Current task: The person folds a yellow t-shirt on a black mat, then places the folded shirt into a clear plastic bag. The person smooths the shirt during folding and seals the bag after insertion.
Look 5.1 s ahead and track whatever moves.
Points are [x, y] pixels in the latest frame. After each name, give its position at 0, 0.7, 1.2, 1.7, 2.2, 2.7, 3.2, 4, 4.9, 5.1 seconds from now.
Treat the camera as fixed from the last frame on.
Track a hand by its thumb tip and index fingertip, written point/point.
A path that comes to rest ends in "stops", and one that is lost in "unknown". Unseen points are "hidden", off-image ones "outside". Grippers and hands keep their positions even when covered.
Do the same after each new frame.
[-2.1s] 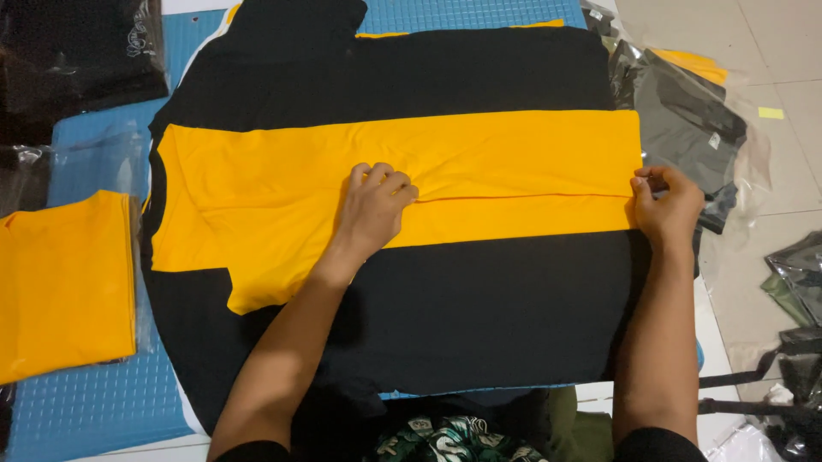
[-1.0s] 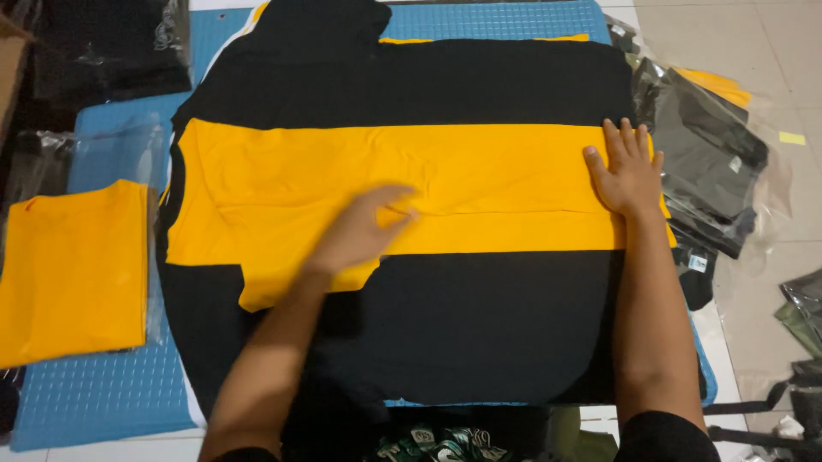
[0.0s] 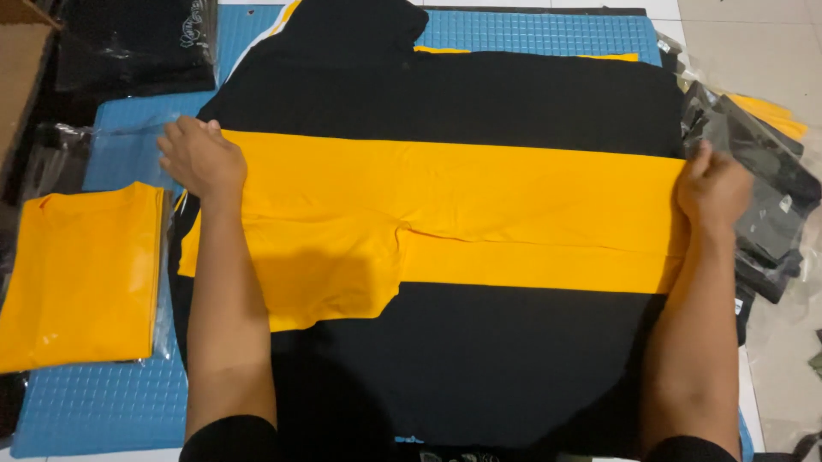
left hand: [209, 123]/[198, 125] [213, 128]/[213, 129] [219, 115]/[211, 115] [337, 138]/[261, 118] [331, 136]/[252, 116] [462, 242]/[478, 205] [440, 244]/[468, 223] [261, 164]/[233, 134] [274, 329]/[292, 320] [271, 328]/[285, 324]
right hand: [703, 142]/[694, 174] [706, 161]/[704, 182] [715, 164]/[729, 200] [700, 163]/[686, 172] [707, 169]/[697, 193] [704, 205]/[706, 224] [708, 213]/[699, 231] [641, 177]/[667, 158] [373, 332]/[366, 311] [384, 312]/[373, 304]

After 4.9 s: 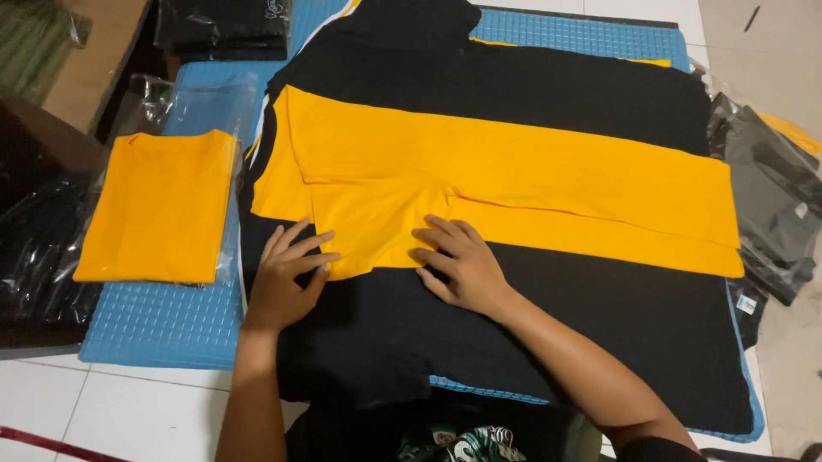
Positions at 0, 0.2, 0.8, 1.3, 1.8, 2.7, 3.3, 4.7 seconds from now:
left hand: [326, 265]/[343, 258] [325, 262]/[336, 261] [338, 271]/[341, 267] [313, 168]/[319, 186] [327, 102]/[332, 117] [320, 139]/[312, 134] [397, 153]/[381, 121] [455, 189]/[473, 193]
right hand: [416, 273]/[411, 254] [427, 256]/[418, 248] [436, 238]/[418, 222] [454, 175]/[443, 173] [442, 116]/[438, 115] [450, 177]/[454, 134] [394, 156]/[407, 130] [716, 224]/[712, 201]

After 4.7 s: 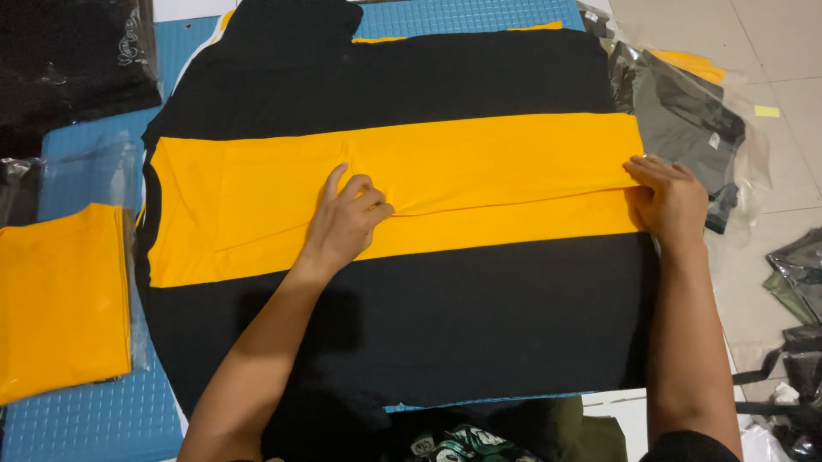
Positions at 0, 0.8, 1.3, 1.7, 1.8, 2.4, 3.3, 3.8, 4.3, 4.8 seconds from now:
yellow t-shirt: [396, 195] [399, 195] [404, 197] [396, 195] [396, 195] [398, 193] [375, 195] [343, 198] stops
left hand: [372, 209]/[390, 209] [465, 168]/[465, 155] [474, 185]/[456, 152] [466, 220]/[441, 181] [466, 220]/[440, 182] [462, 221]/[436, 184] [462, 241]/[434, 200] [441, 163]/[425, 155] [418, 186]/[392, 152] [406, 190]/[379, 147]
right hand: [636, 182]/[628, 161] [621, 141]/[631, 122] [576, 123]/[583, 102] [591, 121]/[594, 112] [593, 123]/[599, 115] [624, 116]/[629, 104] [552, 143]/[547, 115] [444, 172]/[434, 144] [424, 185]/[431, 145] [408, 192]/[413, 151]

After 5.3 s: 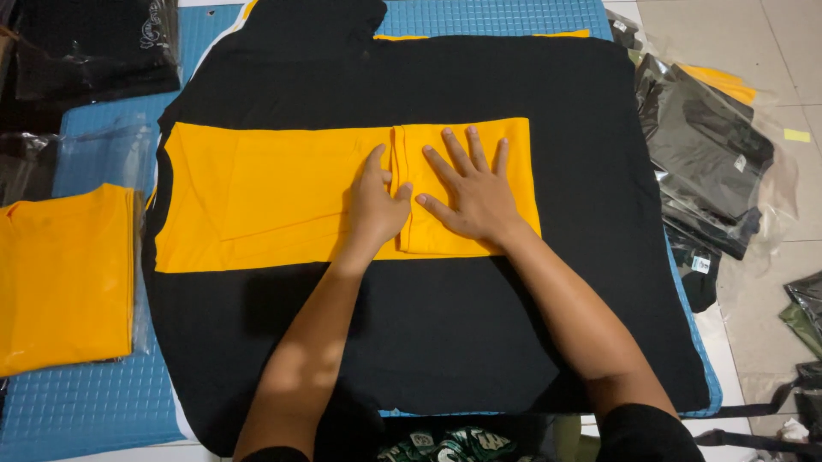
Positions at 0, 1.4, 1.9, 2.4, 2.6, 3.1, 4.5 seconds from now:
yellow t-shirt: [347, 194] [345, 194] [347, 196] [348, 197] [345, 196] [354, 195] [372, 192]
left hand: [408, 190]/[382, 145] [451, 160]/[428, 130] [470, 240]/[462, 190] [411, 264]/[386, 177] [365, 202]/[341, 153] [324, 178]/[302, 157] [353, 166]/[374, 153]
right hand: [417, 195]/[424, 152] [479, 176]/[509, 142] [482, 204]/[521, 168] [491, 166]/[530, 136] [518, 162]/[554, 144] [527, 160]/[526, 166] [375, 187]/[381, 160]

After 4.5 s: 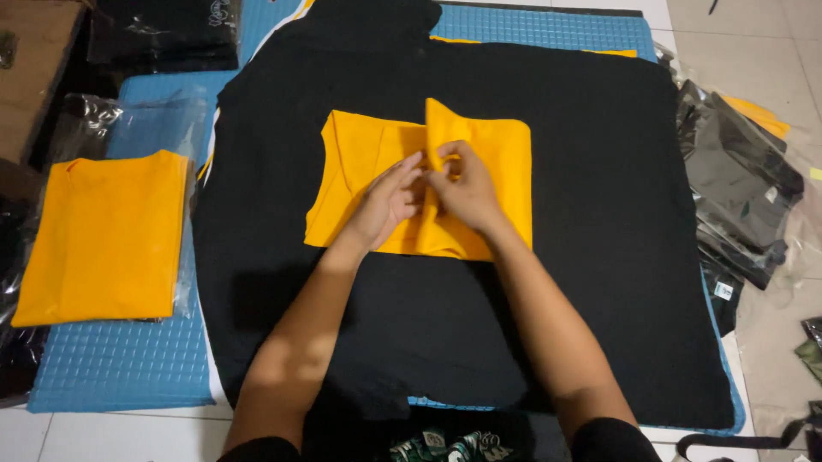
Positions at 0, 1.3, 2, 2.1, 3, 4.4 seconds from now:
yellow t-shirt: [424, 184] [400, 187] [401, 185] [401, 186] [403, 186] [409, 182]
left hand: [414, 156]/[428, 147] [327, 161]/[324, 150] [402, 162]/[383, 132] [403, 162]/[384, 132] [352, 134]/[326, 105] [351, 157]/[331, 133]
right hand: [427, 179]/[435, 154] [394, 199]/[410, 152] [426, 153]/[456, 128] [431, 145]/[464, 122] [442, 164]/[475, 134] [484, 183]/[485, 173]

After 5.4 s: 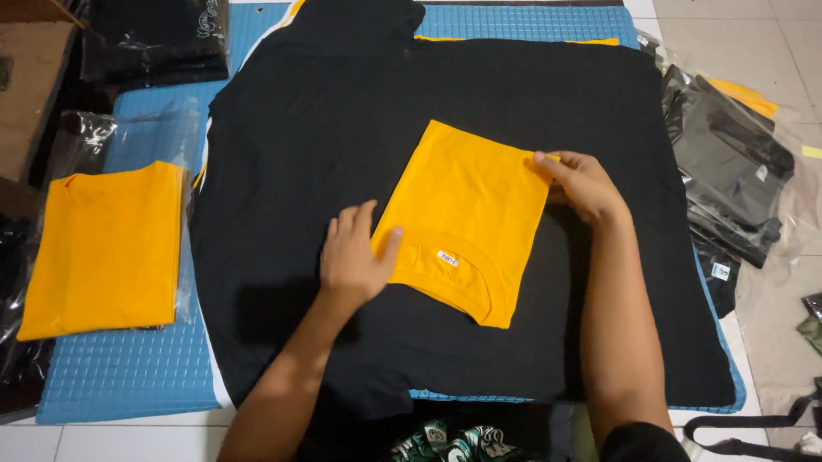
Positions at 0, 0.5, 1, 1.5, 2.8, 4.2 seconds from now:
left hand: [398, 232]/[373, 204] [414, 258]/[399, 257] [481, 173]/[481, 144] [445, 166]/[435, 138] [411, 232]/[397, 233] [469, 183]/[440, 144]
right hand: [531, 152]/[533, 159] [538, 146]/[544, 129] [482, 171]/[494, 136] [510, 206]/[535, 178] [543, 279]/[547, 303] [507, 282]/[528, 239]

